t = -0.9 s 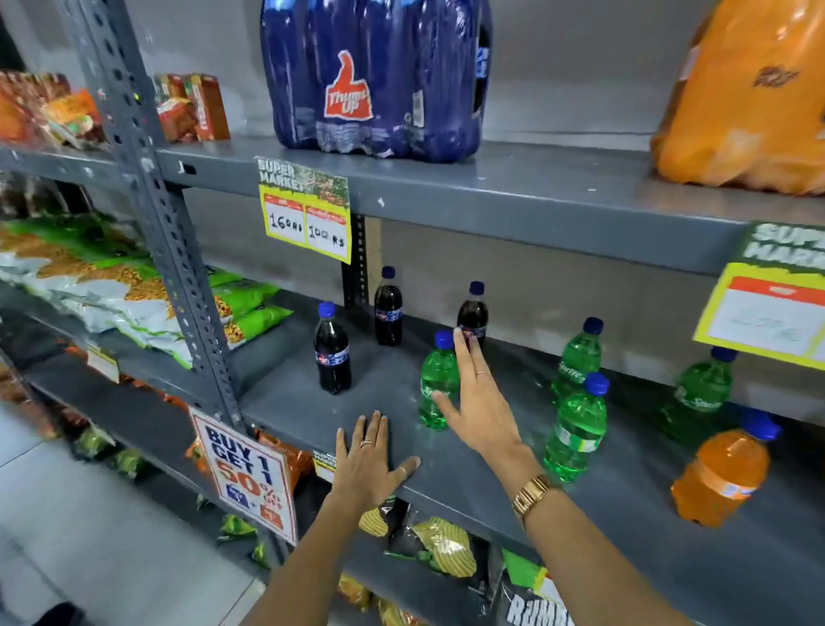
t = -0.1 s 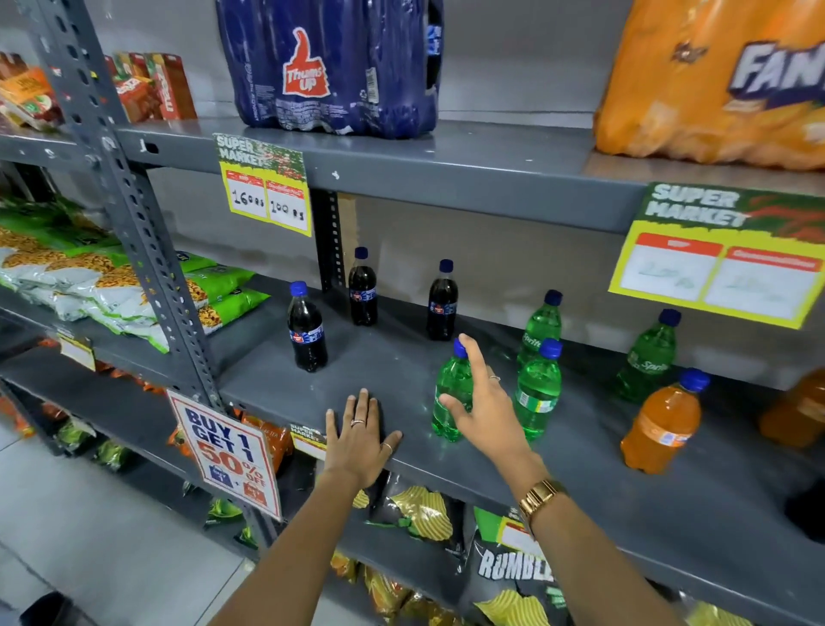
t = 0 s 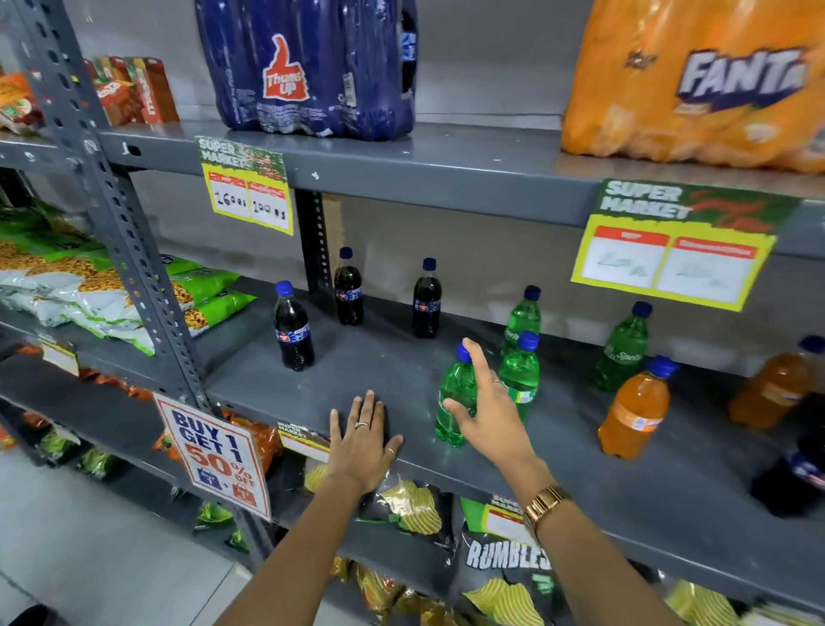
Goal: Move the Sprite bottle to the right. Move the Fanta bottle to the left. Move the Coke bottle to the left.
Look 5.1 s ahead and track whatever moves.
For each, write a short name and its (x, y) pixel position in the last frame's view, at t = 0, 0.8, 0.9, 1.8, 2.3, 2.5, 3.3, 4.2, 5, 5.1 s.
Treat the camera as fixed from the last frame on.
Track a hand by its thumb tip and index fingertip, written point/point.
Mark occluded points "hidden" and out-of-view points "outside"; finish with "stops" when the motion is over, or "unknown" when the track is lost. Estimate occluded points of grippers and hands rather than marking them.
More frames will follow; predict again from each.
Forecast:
green Sprite bottle: (456, 398) (701, 471) (706, 461) (717, 443) stops
dark cola bottle with blue cap: (795, 478) (795, 478) (795, 478) (795, 478) (781, 484) (726, 491) (449, 396) (394, 354) stops
left hand: (402, 432)/(381, 396) (611, 524)/(588, 466) (616, 528)/(592, 469) (617, 529)/(596, 469) (614, 526)/(593, 467) (611, 521)/(593, 467) (379, 435)/(341, 388) (377, 437)/(336, 387) (437, 452)/(408, 411) (447, 456)/(417, 415)
right hand: (450, 400)/(472, 339) (694, 467)/(763, 410) (699, 459)/(768, 404) (805, 447)/outside (788, 490)/outside (731, 495)/(799, 430) (441, 403)/(463, 339) (375, 358)/(405, 297) (623, 394)/(670, 359) (623, 403)/(672, 360)

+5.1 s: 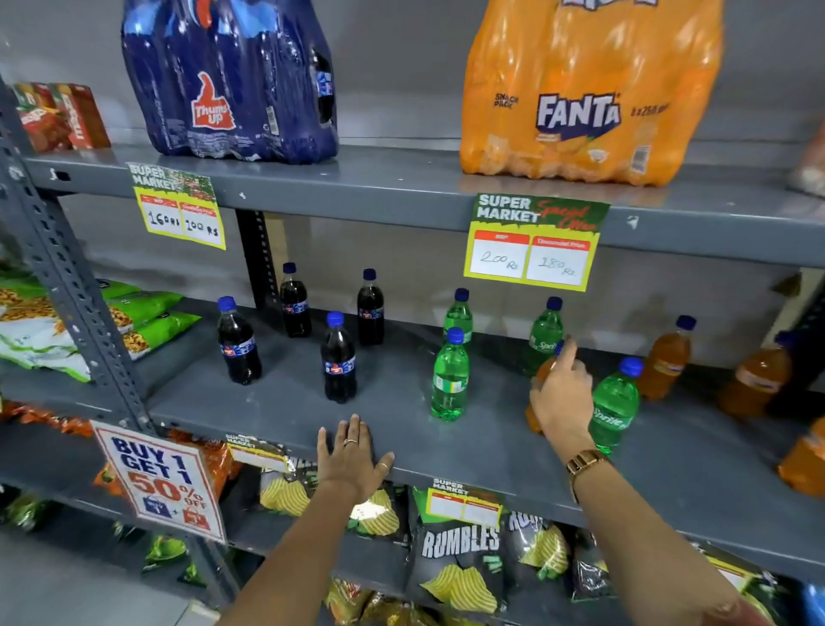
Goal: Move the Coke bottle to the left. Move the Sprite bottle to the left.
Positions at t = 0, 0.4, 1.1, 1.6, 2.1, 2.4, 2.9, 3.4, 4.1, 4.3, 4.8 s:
green Sprite bottle: (614, 408) (614, 408) (614, 408) (614, 408) (614, 408) (614, 408) (614, 408) (572, 402) (551, 393) stops
orange Fanta bottle: (543, 390) (561, 424) (688, 431) (707, 417) (707, 422) (712, 426) (702, 422) stops
left hand: (390, 448)/(361, 414) (464, 464)/(437, 423) (548, 478)/(518, 433) (548, 481)/(519, 435) (550, 480)/(521, 435) (550, 481)/(522, 435) (551, 480)/(525, 435) (491, 475)/(480, 431) (459, 471)/(446, 430) (453, 461)/(445, 427) (372, 438)/(351, 413)
right hand: (537, 384)/(573, 343) (555, 411)/(585, 363) (677, 417)/(723, 376) (671, 418)/(758, 386) (669, 456)/(703, 443) (667, 456)/(704, 448) (645, 463)/(669, 461) (550, 440)/(572, 416) (540, 436)/(558, 406) (531, 444)/(551, 427) (435, 449)/(438, 437)

